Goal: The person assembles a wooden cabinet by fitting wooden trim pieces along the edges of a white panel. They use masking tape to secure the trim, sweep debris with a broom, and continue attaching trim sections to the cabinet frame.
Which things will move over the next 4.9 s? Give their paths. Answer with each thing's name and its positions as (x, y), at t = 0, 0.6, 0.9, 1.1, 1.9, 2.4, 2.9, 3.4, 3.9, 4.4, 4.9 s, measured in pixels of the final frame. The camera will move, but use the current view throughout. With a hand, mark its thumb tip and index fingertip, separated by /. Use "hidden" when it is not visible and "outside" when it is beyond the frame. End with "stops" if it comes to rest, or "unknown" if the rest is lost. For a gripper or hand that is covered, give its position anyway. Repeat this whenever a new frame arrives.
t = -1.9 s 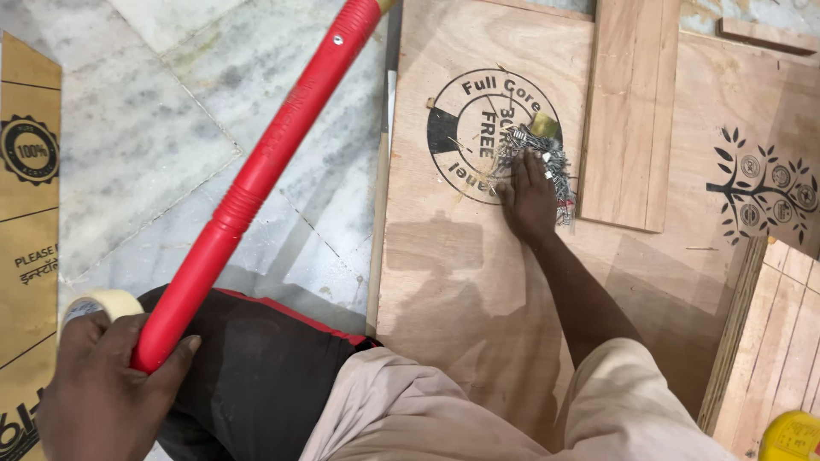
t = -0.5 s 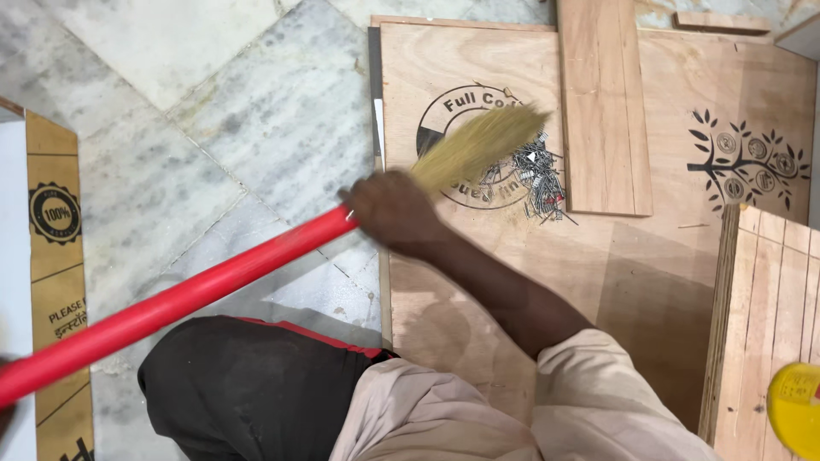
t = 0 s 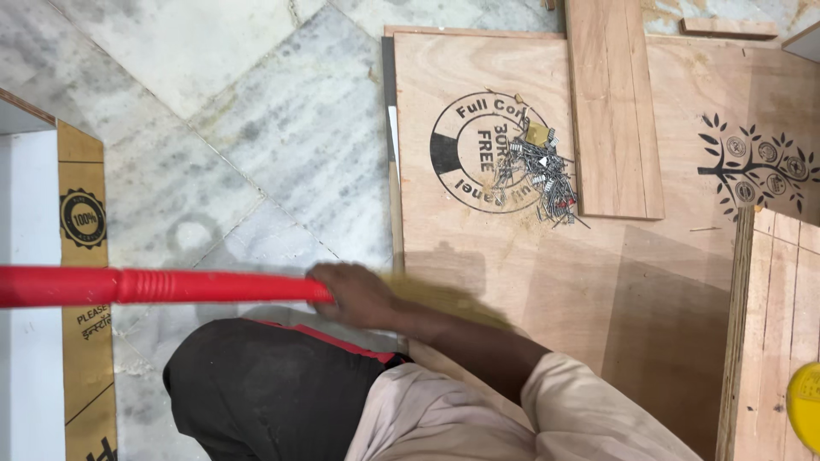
grass broom with red handle: (263, 287) (253, 301) (290, 263) (295, 198) (371, 292) (461, 276) (404, 234) (319, 290) (275, 210) (316, 142) (397, 98)
roll of masking tape: hidden hidden (7, 163) (56, 233) (204, 448) (307, 398) (66, 300) outside (37, 206) (192, 166) (323, 220)
left hand: (113, 338)/(95, 317) (97, 311)/(77, 292) (97, 301)/(77, 283) (89, 271)/(68, 253) (256, 396)/(241, 384) (374, 441)/(355, 414) (176, 371)/(148, 327) (121, 322)/(102, 308) (134, 273)/(124, 268) (269, 199)/(260, 190) (373, 220)/(353, 211)
right hand: (313, 306)/(311, 283) (302, 310)/(305, 288) (341, 286)/(344, 261) (349, 210)/(349, 192) (376, 277)/(370, 269) (470, 243)/(468, 235) (440, 205)/(440, 193) (356, 283)/(355, 273) (304, 194)/(300, 185) (358, 93)/(346, 67) (375, 124)/(386, 93)

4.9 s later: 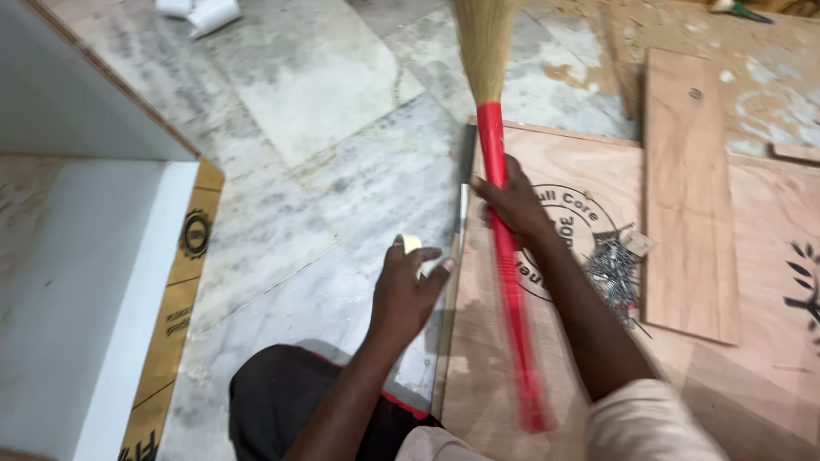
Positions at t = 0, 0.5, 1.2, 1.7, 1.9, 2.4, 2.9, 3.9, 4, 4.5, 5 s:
grass broom with red handle: (495, 166) (491, 179) (469, 190) (436, 152) (436, 152) (436, 152) (436, 152) (418, 119) (406, 103) (390, 105) (390, 105)
roll of masking tape: (410, 251) (345, 284) (329, 272) (304, 233) (324, 211) hidden hidden (267, 166) (263, 168) (290, 213) (245, 208)
left hand: (450, 261)/(436, 251) (367, 287)/(371, 285) (348, 273)/(356, 271) (322, 244)/(326, 231) (332, 222)/(343, 210) (372, 137)/(378, 138) (357, 91)/(357, 88) (282, 166)/(233, 153) (283, 171)/(235, 170) (268, 193)/(254, 203) (229, 186)/(201, 177)
right hand: (474, 186)/(490, 164) (490, 187)/(488, 156) (430, 186)/(428, 153) (439, 216)/(433, 195) (437, 246)/(432, 232) (463, 269)/(455, 252) (477, 228)/(467, 209) (398, 116)/(392, 101) (350, 103)/(345, 105) (255, 166)/(242, 156) (248, 167)/(245, 160)

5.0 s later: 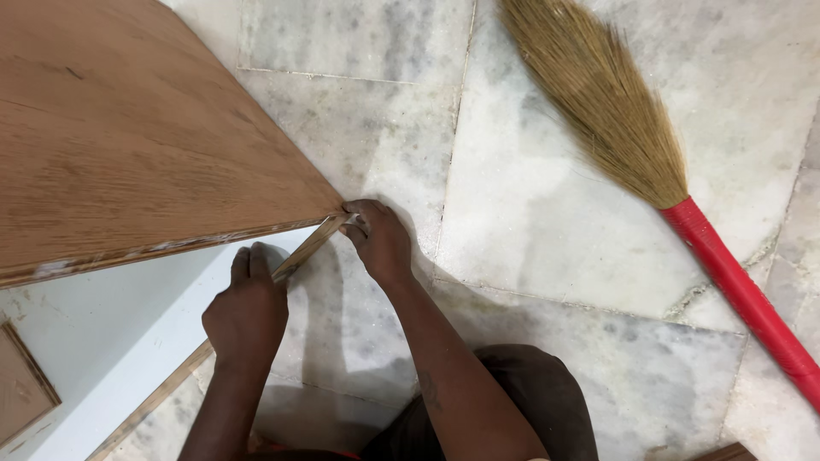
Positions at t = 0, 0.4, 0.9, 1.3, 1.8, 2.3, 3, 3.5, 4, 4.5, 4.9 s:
roll of masking tape: (281, 342) (230, 325) (223, 324) (221, 323) (221, 321) (220, 323) (227, 318) (227, 318) (228, 315) stops
left hand: (284, 285)/(255, 252) (272, 279)/(264, 256) (269, 277)/(264, 261) (281, 269)/(265, 259) (287, 267)/(265, 258) (284, 268)/(265, 259) (270, 266)/(263, 248) (273, 268)/(261, 250) (273, 266)/(262, 248) (286, 265)/(276, 261) (277, 266)/(272, 246)
right hand: (342, 227)/(347, 206) (342, 230)/(348, 213) (354, 224)/(348, 210) (350, 224)/(346, 211) (348, 225)/(346, 210) (351, 226)/(347, 214) (362, 233)/(364, 211) (355, 238)/(350, 216) (344, 235)/(334, 219) (323, 256)/(348, 195) (330, 241)/(331, 187)

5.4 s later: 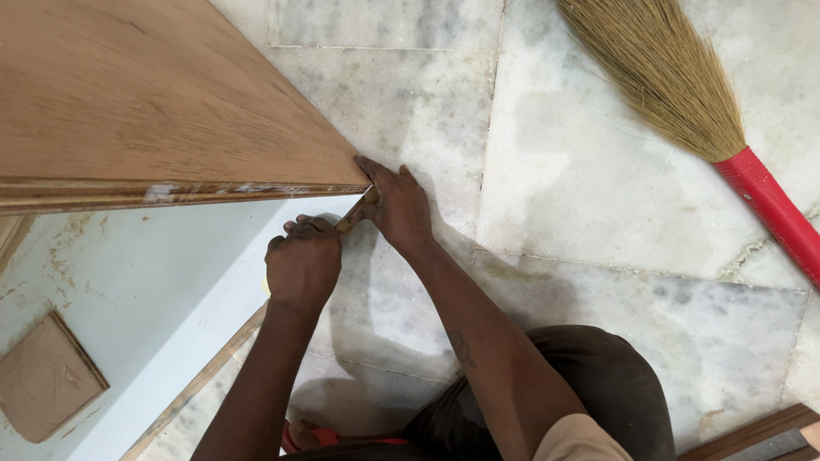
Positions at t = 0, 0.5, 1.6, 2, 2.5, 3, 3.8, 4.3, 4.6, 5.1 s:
roll of masking tape: (266, 286) (267, 285) (271, 247) (268, 245) (272, 244) (268, 250) (272, 254) hidden hidden hidden
left hand: (310, 236)/(303, 218) (311, 235)/(303, 217) (336, 196)/(332, 189) (334, 204)/(326, 216) (336, 208)/(330, 218) (332, 209)/(325, 221) (348, 208)/(309, 191) (353, 207)/(309, 180) (346, 207)/(310, 191) (348, 207)/(312, 197)
right hand: (359, 210)/(360, 157) (359, 211)/(361, 155) (387, 203)/(397, 179) (371, 207)/(392, 174) (373, 212)/(388, 176) (363, 216)/(372, 173) (371, 183)/(370, 162) (412, 168)/(407, 151) (402, 189)/(401, 162) (392, 197)/(387, 170)

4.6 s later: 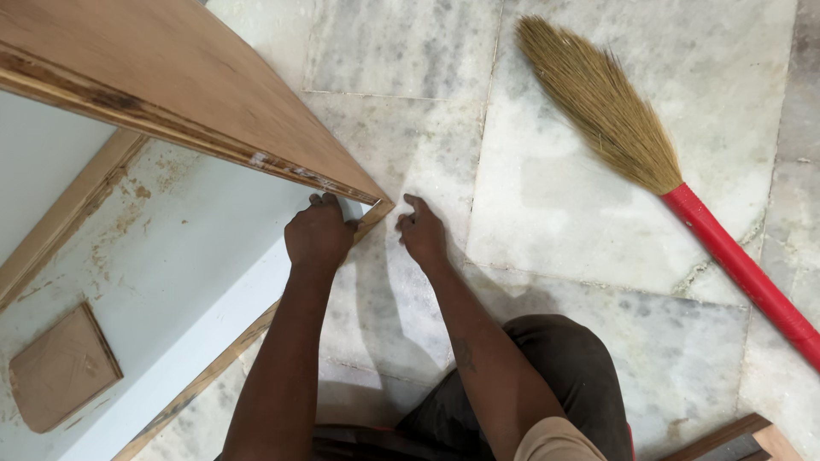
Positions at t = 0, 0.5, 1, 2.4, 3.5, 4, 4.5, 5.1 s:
roll of masking tape: hidden hidden hidden hidden (296, 260) (317, 258) (339, 257) (340, 258)
right hand: (405, 219)/(404, 198) (396, 224)/(393, 203) (395, 212)/(380, 197) (383, 243)/(382, 207) (395, 221)/(388, 206) (411, 224)/(409, 199) (396, 231)/(393, 222) (383, 211)/(388, 210)

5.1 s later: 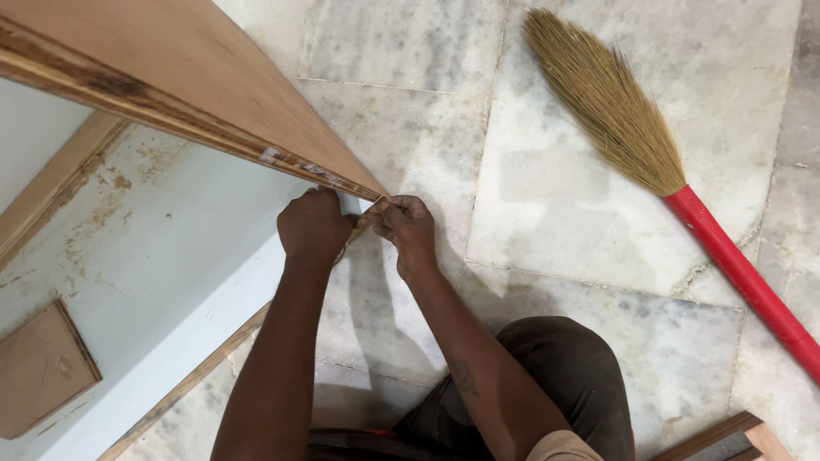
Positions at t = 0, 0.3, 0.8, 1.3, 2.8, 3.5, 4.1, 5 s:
roll of masking tape: (338, 254) hidden hidden hidden hidden hidden (290, 252) (299, 257)
right hand: (384, 205)/(388, 204) (381, 205)/(384, 206) (383, 203)/(384, 206) (381, 203)/(383, 204) (392, 203)/(404, 204) (419, 188)/(407, 197) (395, 220)/(389, 201) (378, 255)/(372, 218)

